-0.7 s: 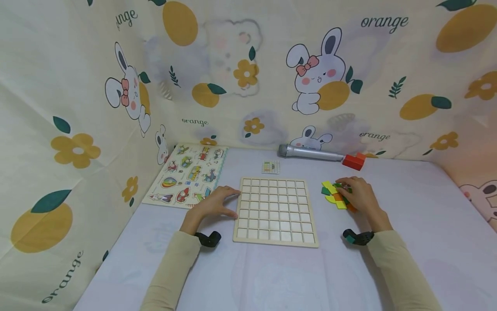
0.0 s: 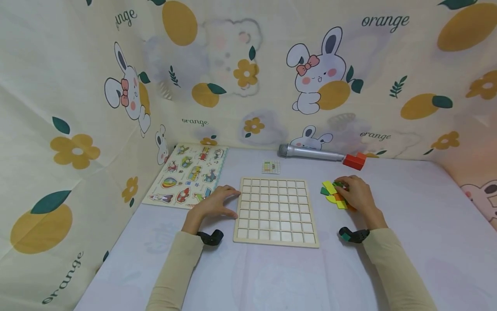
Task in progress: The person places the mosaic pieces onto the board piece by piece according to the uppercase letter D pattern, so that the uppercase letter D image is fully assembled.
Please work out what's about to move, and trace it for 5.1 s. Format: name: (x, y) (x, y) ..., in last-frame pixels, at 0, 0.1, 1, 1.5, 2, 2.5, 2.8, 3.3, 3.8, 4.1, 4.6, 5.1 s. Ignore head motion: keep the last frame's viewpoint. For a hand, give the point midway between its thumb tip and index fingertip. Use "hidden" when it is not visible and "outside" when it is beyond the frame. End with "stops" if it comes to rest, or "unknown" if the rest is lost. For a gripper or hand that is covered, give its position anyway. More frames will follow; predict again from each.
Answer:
light green square tile: (338, 185) (338, 184) (278, 181) (257, 189) stops
right hand: (340, 186) (340, 185) (282, 182) (263, 191) (260, 191) (264, 188) (277, 183) (309, 179) (341, 183) (352, 183) (355, 191) (348, 187)

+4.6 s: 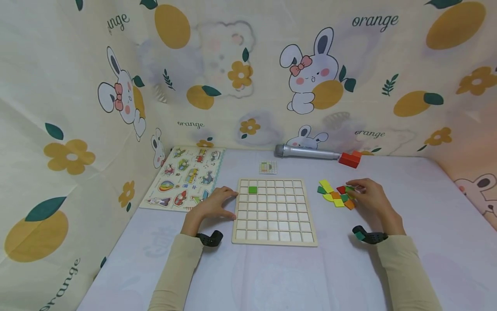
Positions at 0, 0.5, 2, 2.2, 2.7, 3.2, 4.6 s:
light green square tile: (349, 189) (342, 185) (262, 189) stops
right hand: (351, 189) (344, 185) (266, 191) (267, 191) (265, 191) (270, 188) (337, 185)

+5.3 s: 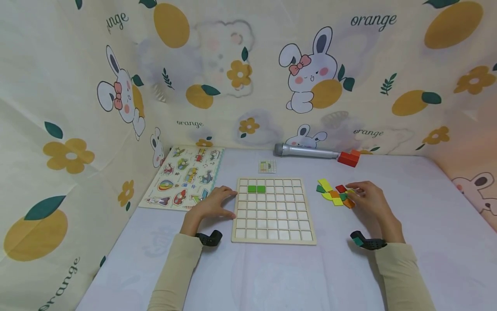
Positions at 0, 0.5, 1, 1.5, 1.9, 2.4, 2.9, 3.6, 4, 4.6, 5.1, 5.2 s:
yellow mosaic tile: (351, 193) (351, 192) (323, 184) (278, 188) (269, 190) stops
dark green quarter-circle tile: (320, 189) (320, 189) (320, 189) (320, 189) (320, 189) (320, 189) (320, 189) (320, 189) (320, 189) (301, 190) (282, 196) (281, 196)
right hand: (351, 191) (354, 193) (328, 185) (284, 188) (274, 191) (274, 190) (279, 187) (319, 185) (323, 188) (307, 187) (286, 196) (285, 196)

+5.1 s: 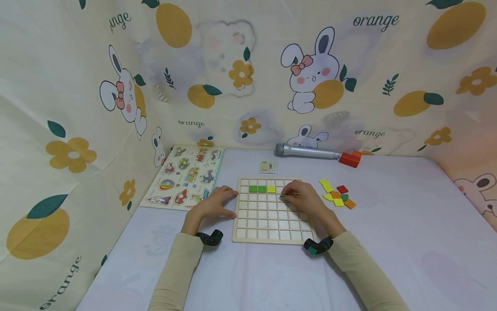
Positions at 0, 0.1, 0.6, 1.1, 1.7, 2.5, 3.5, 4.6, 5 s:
red square tile: (342, 189) (342, 189) (342, 189) (342, 189) (342, 189) (341, 189) (322, 189) (282, 205) (281, 205)
right hand: (287, 196) (286, 196) (285, 195) (284, 196) (299, 189) (341, 185) (323, 190) (287, 209) (288, 207)

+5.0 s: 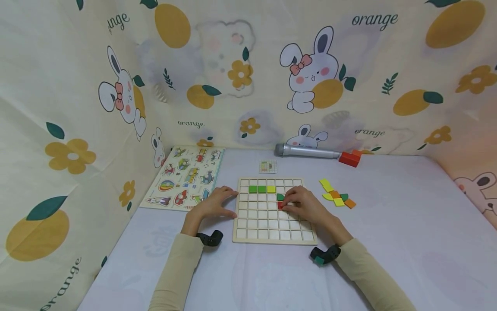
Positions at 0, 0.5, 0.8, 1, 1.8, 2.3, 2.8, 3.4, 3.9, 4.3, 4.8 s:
dark green quarter-circle tile: (344, 197) hidden hidden hidden (341, 194) (300, 202) (285, 212) (283, 218) (281, 214) stops
right hand: (288, 207) (312, 194) (335, 190) (343, 191) (344, 193) (306, 202) (289, 215) (290, 220) (289, 216) (290, 210) (307, 197)

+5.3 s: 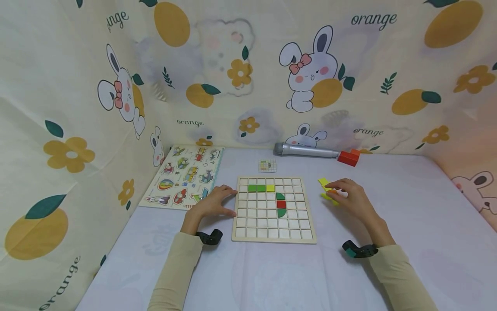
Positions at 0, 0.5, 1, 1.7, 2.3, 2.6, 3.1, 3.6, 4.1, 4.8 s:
yellow mosaic tile: (326, 196) (326, 196) (326, 196) (327, 197) (322, 200) (318, 201) (308, 201) (278, 223) (273, 227) (272, 223)
right hand: (331, 191) (343, 195) (340, 201) (333, 198) (327, 201) (322, 202) (313, 203) (282, 225) (279, 229) (277, 223)

